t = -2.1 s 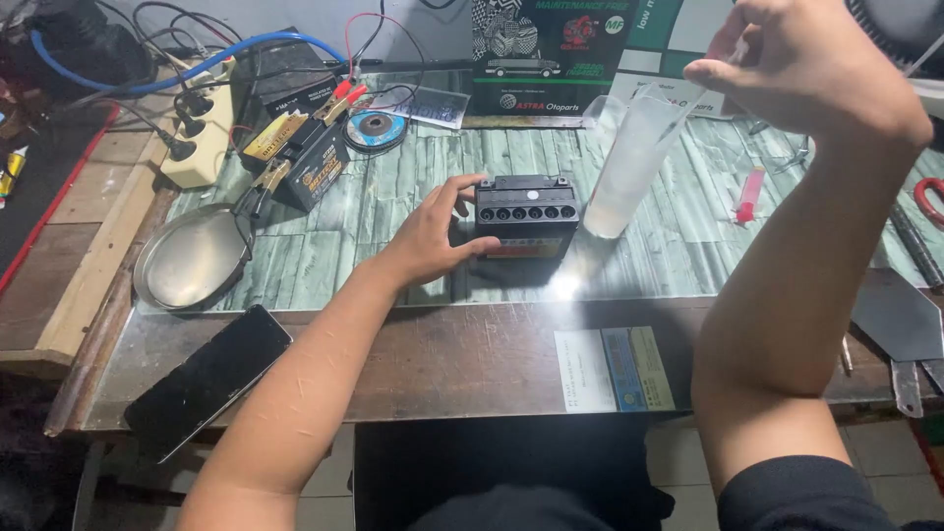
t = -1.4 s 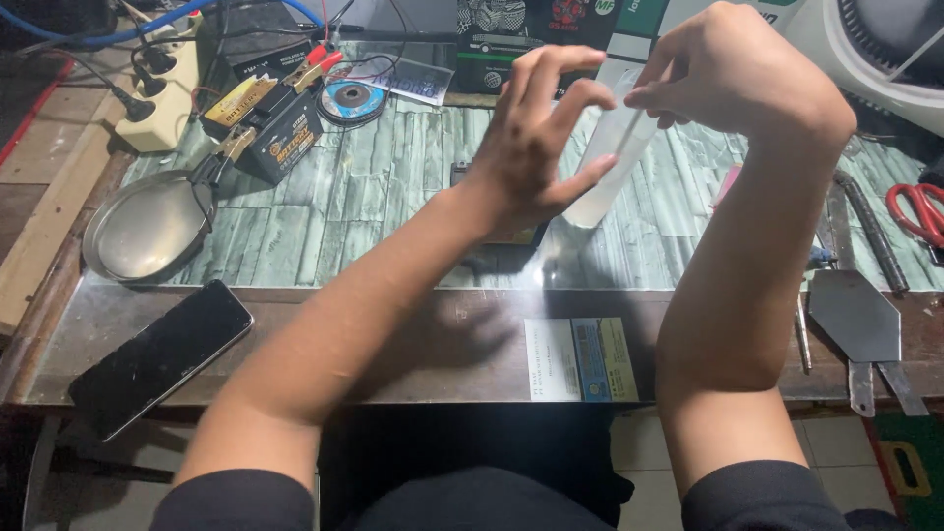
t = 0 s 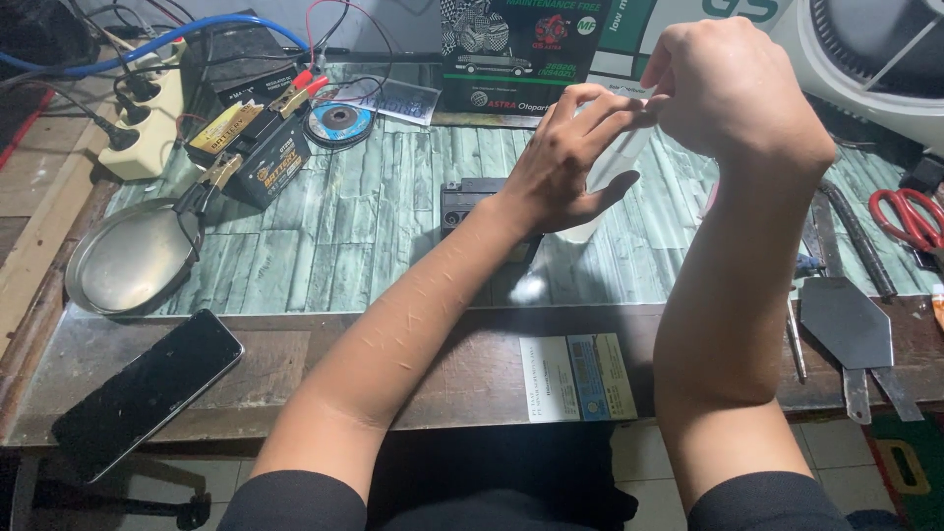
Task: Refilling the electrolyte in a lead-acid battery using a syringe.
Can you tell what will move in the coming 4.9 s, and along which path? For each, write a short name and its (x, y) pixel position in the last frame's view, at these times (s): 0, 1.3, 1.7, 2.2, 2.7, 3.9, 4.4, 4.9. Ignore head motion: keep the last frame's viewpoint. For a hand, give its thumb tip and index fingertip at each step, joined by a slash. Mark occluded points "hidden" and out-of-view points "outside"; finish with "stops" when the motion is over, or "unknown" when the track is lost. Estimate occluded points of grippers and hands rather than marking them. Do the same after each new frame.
thin clear syringe with white plunger: (631, 130) (630, 136) (626, 137) (624, 129) (628, 134) (636, 110) (636, 111) (616, 90)
left hand: (642, 172)/(643, 118) (621, 164)/(639, 124) (610, 159)/(637, 117) (585, 151)/(633, 109) (591, 159)/(636, 117) (589, 161)/(627, 127) (593, 162)/(631, 122) (611, 121)/(614, 63)
right hand: (651, 107)/(653, 99) (640, 103)/(654, 101) (660, 101)/(653, 97) (638, 96)/(653, 88) (644, 95)/(663, 92) (654, 49)/(676, 55) (660, 40)/(682, 46) (633, 2)/(679, 40)

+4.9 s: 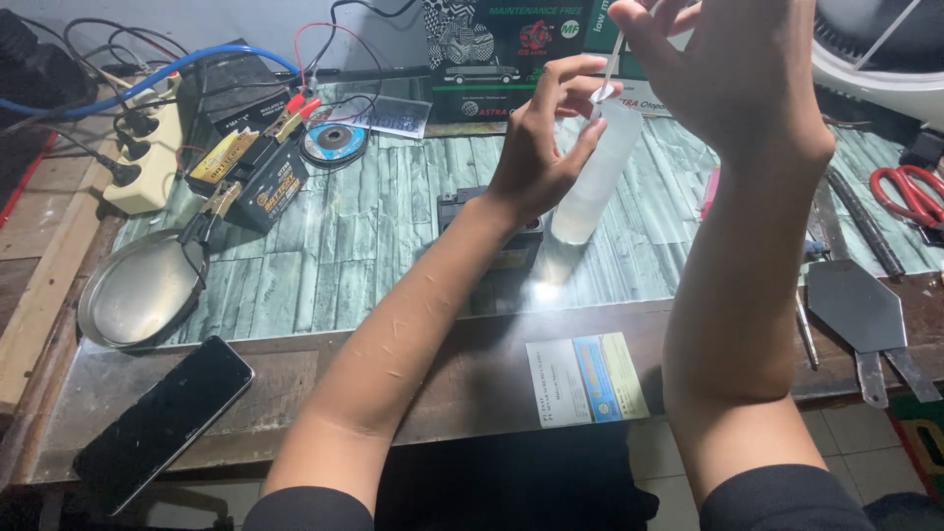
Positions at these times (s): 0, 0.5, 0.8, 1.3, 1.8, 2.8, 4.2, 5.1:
thin clear syringe with white plunger: (605, 91) (527, 54) (512, 119) (521, 124) (515, 130) hidden hidden hidden
left hand: (602, 122)/(601, 66) (542, 66)/(511, 13) (525, 140)/(530, 7) (532, 139)/(535, 10) (522, 146)/(562, 23) (561, 117)/(571, 112) (550, 90)/(550, 105) (514, 171)/(513, 168)
right hand: (615, 4)/(663, 39) (601, 40)/(629, 35) (569, 85)/(603, 82) (563, 98)/(602, 87) (555, 102)/(581, 30) (454, 91)/(445, 55) (443, 84)/(470, 89) (454, 115)/(505, 137)

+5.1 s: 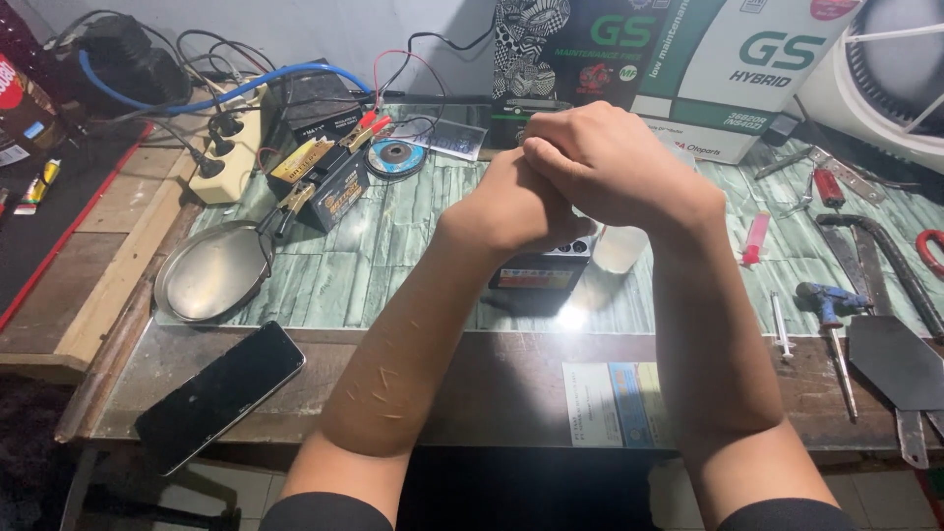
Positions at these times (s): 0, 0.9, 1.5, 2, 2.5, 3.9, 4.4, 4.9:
thin clear syringe with white plunger: hidden hidden (671, 105) (678, 110) (684, 113) (667, 164) (674, 164) (681, 144)
left hand: (566, 202)/(565, 199) (551, 163)/(581, 147) (706, 108)/(693, 44) (686, 120)/(673, 90) (694, 131)/(681, 114) (682, 175)/(659, 168) (679, 179)/(670, 171) (682, 162)/(683, 154)
right hand: (526, 147)/(569, 170) (528, 123)/(539, 125) (682, 105)/(697, 97) (680, 123)/(685, 130) (675, 121)/(702, 121) (659, 151)/(708, 165) (707, 129)/(725, 142) (696, 95)/(721, 107)

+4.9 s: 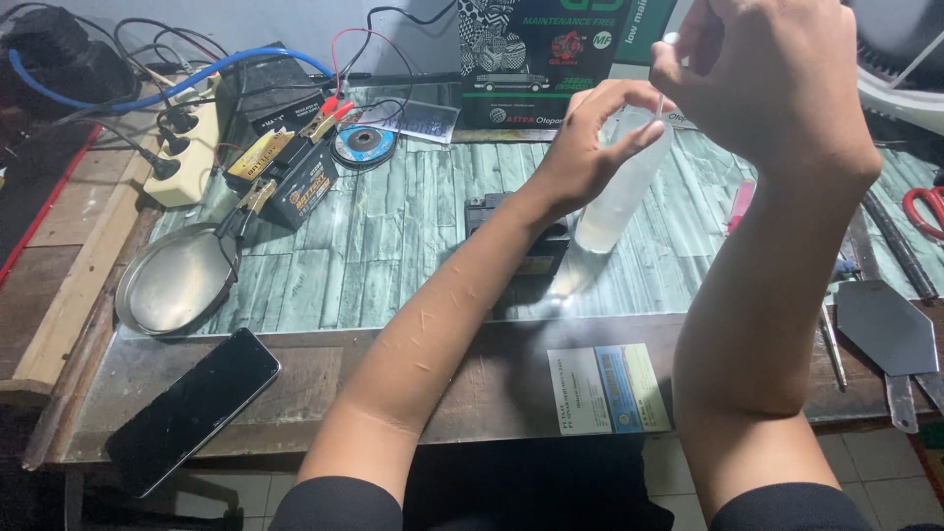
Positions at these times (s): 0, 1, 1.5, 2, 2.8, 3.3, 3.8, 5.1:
thin clear syringe with white plunger: (659, 108) (551, 85) (630, 167) (617, 169) hidden hidden hidden (750, 119)
left hand: (660, 127)/(662, 118) (568, 44)/(548, 28) (518, 33)/(496, 45) (539, 39)/(528, 64) (637, 113)/(608, 128) (628, 129)/(578, 151) (603, 165)/(561, 170) (650, 108)/(648, 75)
right hand: (673, 53)/(700, 65) (540, 120)/(559, 114) (590, 192)/(591, 181) (581, 198)/(589, 184) (535, 212)/(548, 201) (535, 210)/(542, 209) (533, 213)/(548, 209) (717, 127)/(709, 122)

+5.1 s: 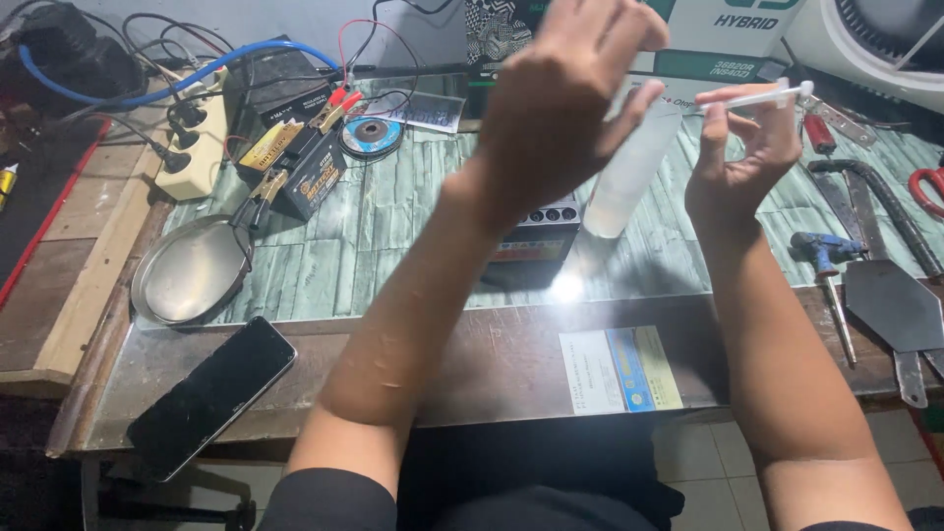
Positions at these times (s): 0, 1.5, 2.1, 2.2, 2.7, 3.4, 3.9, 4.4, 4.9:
thin clear syringe with white plunger: (755, 99) (653, 136) (650, 138) (650, 138) (650, 134) (645, 122) (653, 109) (652, 110) (657, 77)
left hand: (658, 88)/(657, 52) (639, 151)/(649, 140) (632, 160)/(641, 140) (630, 160)/(644, 135) (625, 160)/(643, 129) (624, 160)/(665, 125) (626, 160)/(665, 122) (634, 156)/(662, 128) (648, 79)/(642, 82)
right hand: (722, 107)/(714, 102) (664, 121)/(678, 124) (655, 124)/(674, 127) (652, 118)/(675, 124) (666, 97)/(677, 70) (671, 89)/(666, 52) (678, 52)/(711, 78) (674, 38)/(709, 71) outside/(705, 3)

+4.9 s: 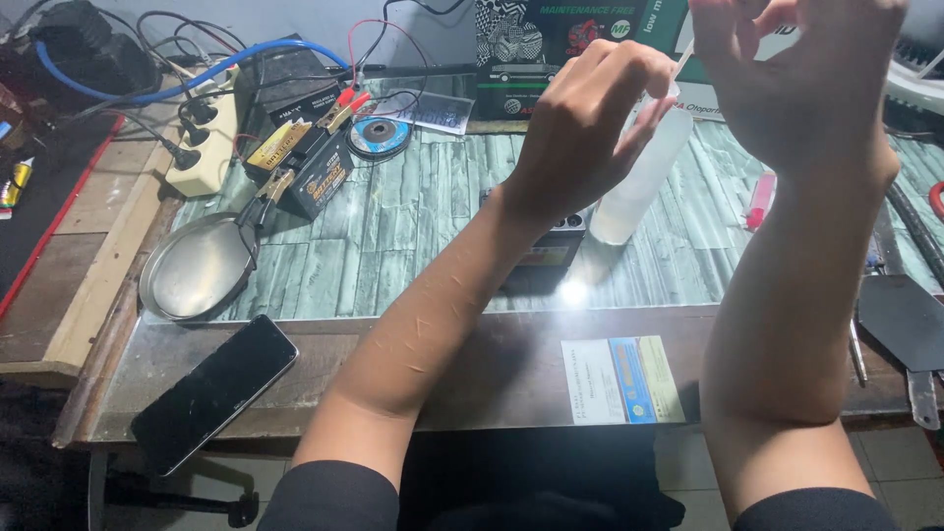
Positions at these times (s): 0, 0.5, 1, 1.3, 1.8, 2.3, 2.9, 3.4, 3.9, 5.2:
thin clear syringe with white plunger: (671, 86) (677, 77) (668, 91) (675, 100) (641, 125) (629, 129) (628, 126) (623, 134) (615, 144) (614, 150)
left hand: (662, 89)/(655, 92) (685, 84)/(666, 52) (664, 103)/(647, 97) (669, 118)/(656, 113) (625, 173)/(612, 173) (611, 172)/(600, 174) (605, 166)/(599, 173) (596, 168)/(592, 177) (586, 189)/(585, 197) (627, 180)/(605, 170)
right hand: outside/(724, 10) outside/(801, 6) (689, 47)/(692, 68) (696, 56)/(718, 88) (657, 99)/(668, 110) (648, 116)/(671, 117) (655, 109)/(661, 119) (655, 112)/(692, 104) (637, 68)/(677, 120) (642, 99)/(652, 109)

